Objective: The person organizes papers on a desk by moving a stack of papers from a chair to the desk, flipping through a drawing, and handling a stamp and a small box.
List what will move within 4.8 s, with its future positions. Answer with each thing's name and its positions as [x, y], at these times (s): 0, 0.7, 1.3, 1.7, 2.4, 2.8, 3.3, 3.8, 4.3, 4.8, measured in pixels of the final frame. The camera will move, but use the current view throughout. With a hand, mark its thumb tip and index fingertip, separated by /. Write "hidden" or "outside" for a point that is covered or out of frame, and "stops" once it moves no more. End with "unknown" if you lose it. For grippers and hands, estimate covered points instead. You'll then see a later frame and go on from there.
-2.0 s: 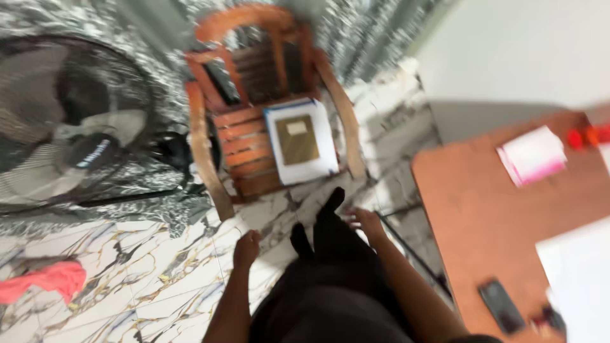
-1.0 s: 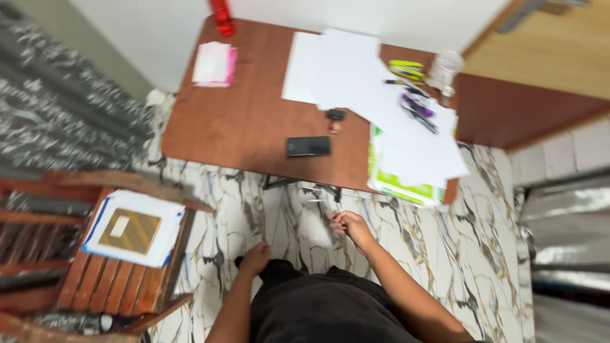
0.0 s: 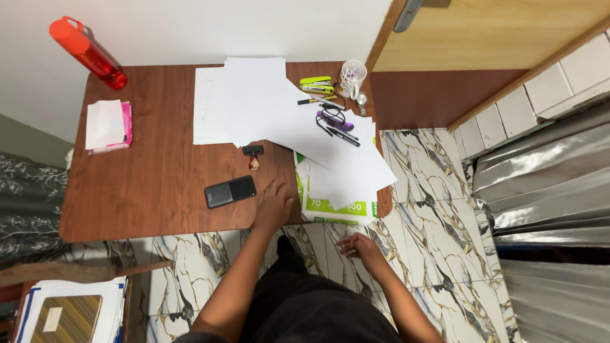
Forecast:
white patterned mug: [353, 77] [353, 77] [353, 77] [353, 77] [353, 77] [366, 116] [361, 124] [392, 239] outside outside
left hand: [290, 200]/[284, 185] [294, 198]/[284, 183] [335, 202]/[317, 190] [362, 214]/[351, 202] [352, 207]/[348, 203] [375, 185]/[370, 182] [378, 195]/[368, 190] [391, 239]/[350, 249] [415, 327]/outside outside
right hand: [357, 241]/[351, 247] [348, 211]/[352, 220] [406, 208]/[399, 216] [392, 200]/[383, 203] [368, 140]/[365, 140] [357, 141]/[348, 146] [362, 154]/[359, 157] [394, 236]/[385, 242] [405, 309]/[411, 309] outside

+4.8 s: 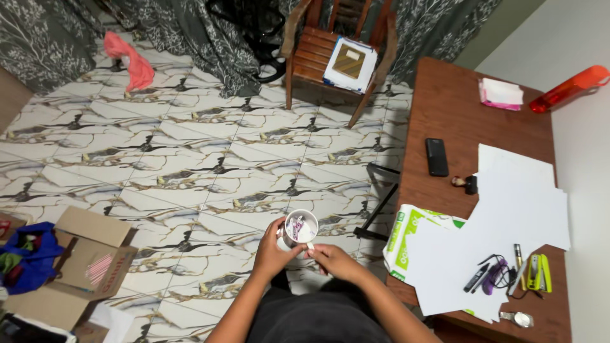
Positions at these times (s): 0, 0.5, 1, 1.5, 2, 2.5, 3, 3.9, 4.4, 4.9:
white patterned mug: [299, 229] [281, 126] [317, 72] [332, 43] [353, 52] [365, 61] [364, 65] [382, 71] stops
left hand: [304, 247]/[285, 218] [287, 174]/[275, 147] [312, 128]/[306, 104] [327, 90]/[328, 76] [339, 84]/[345, 77] [350, 85]/[354, 79] [350, 84]/[353, 79] [345, 81]/[346, 78] [330, 94]/[330, 96] [354, 126]/[358, 126]
right hand: [311, 254]/[308, 260] [296, 182]/[292, 188] [316, 140]/[313, 146] [325, 103]/[322, 112] [343, 97]/[341, 100] [353, 97]/[352, 102] [351, 98]/[351, 103] [359, 102]/[356, 110] [376, 120]/[391, 121] [374, 179]/[392, 182]

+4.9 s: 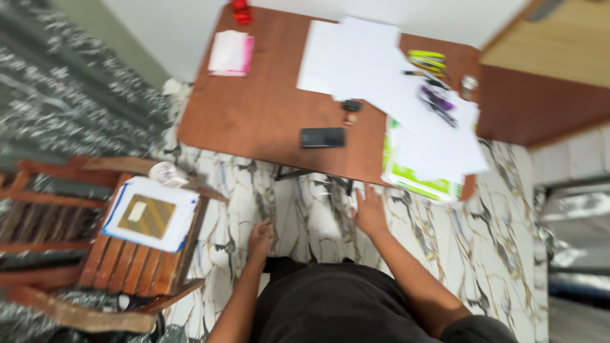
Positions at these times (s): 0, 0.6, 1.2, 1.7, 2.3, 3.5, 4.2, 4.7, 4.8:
thick black marker: [441, 113] [441, 113] [441, 113] [441, 113] [441, 113] [493, 159] [524, 147] [535, 144] [532, 144]
left hand: [271, 226]/[267, 219] [418, 209]/[419, 186] [480, 198]/[487, 180] [481, 173]/[475, 157] [474, 142]/[464, 137] [515, 184]/[503, 178] [555, 174]/[544, 170] [579, 167]/[569, 164] [573, 167]/[562, 165]
right hand: [353, 210]/[358, 190] [435, 228]/[428, 222] [501, 224]/[497, 214] [536, 204]/[524, 197] [539, 193]/[524, 188] [514, 153]/[498, 158] [565, 129]/[543, 136] [572, 127]/[549, 136] [571, 129]/[546, 137]

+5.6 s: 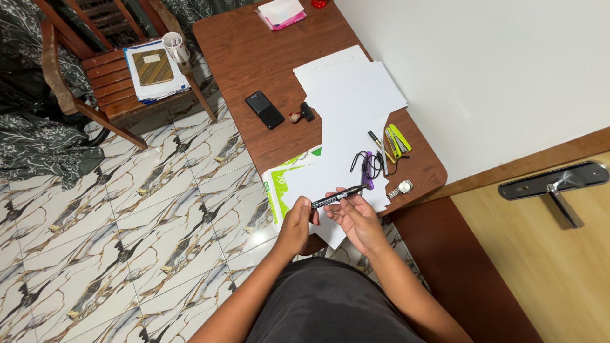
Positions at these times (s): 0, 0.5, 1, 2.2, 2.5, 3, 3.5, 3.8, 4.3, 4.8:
thick black marker: [338, 196] [338, 199] [345, 197] [169, 261] [126, 251] [127, 176] [115, 105] [121, 78] [163, 46] [166, 37]
left hand: [307, 201]/[312, 212] [313, 208]/[318, 226] [293, 224]/[289, 210] [191, 255]/[195, 246] [144, 247]/[153, 254] [155, 191]/[153, 185] [147, 131]/[149, 126] [148, 109]/[151, 104] [138, 78]/[141, 77] [153, 69]/[155, 71]
right hand: [345, 200]/[336, 190] [340, 205]/[335, 197] [338, 199]/[334, 190] [209, 265]/[209, 262] [177, 252]/[175, 256] [162, 186]/[166, 197] [143, 116]/[147, 119] [141, 95]/[147, 93] [177, 63]/[179, 59] [183, 56]/[186, 54]

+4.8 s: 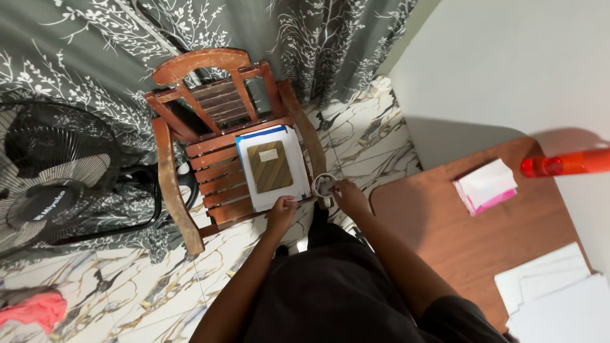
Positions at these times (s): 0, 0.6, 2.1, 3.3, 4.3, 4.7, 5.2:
thick black marker: [332, 189] [328, 193] hidden hidden [323, 144] stops
left hand: [294, 203]/[293, 200] [294, 214]/[295, 208] [352, 286]/[353, 279] outside outside outside outside
right hand: [335, 192]/[337, 188] [332, 191]/[335, 187] outside outside outside outside outside

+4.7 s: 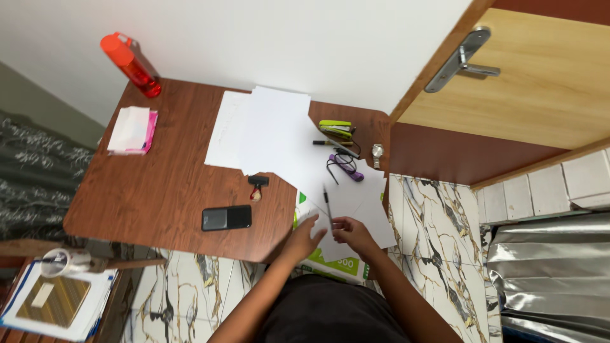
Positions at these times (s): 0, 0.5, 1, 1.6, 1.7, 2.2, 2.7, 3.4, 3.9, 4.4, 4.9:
thin black pen: [328, 207] [294, 226] [277, 246] [232, 318] [220, 322] outside outside [22, 319] [26, 311] [30, 300] hidden
left hand: [325, 233]/[316, 215] [302, 231]/[298, 224] [283, 254]/[285, 246] [238, 318]/[243, 317] [226, 326]/[230, 322] outside outside outside outside outside [86, 342]/[95, 336]
right hand: [335, 232]/[334, 223] [304, 256]/[300, 253] [285, 271]/[287, 272] [226, 319]/[220, 311] [213, 322]/[209, 317] outside outside [19, 319]/[20, 315] [19, 308]/[22, 301] [45, 336]/[57, 342] outside

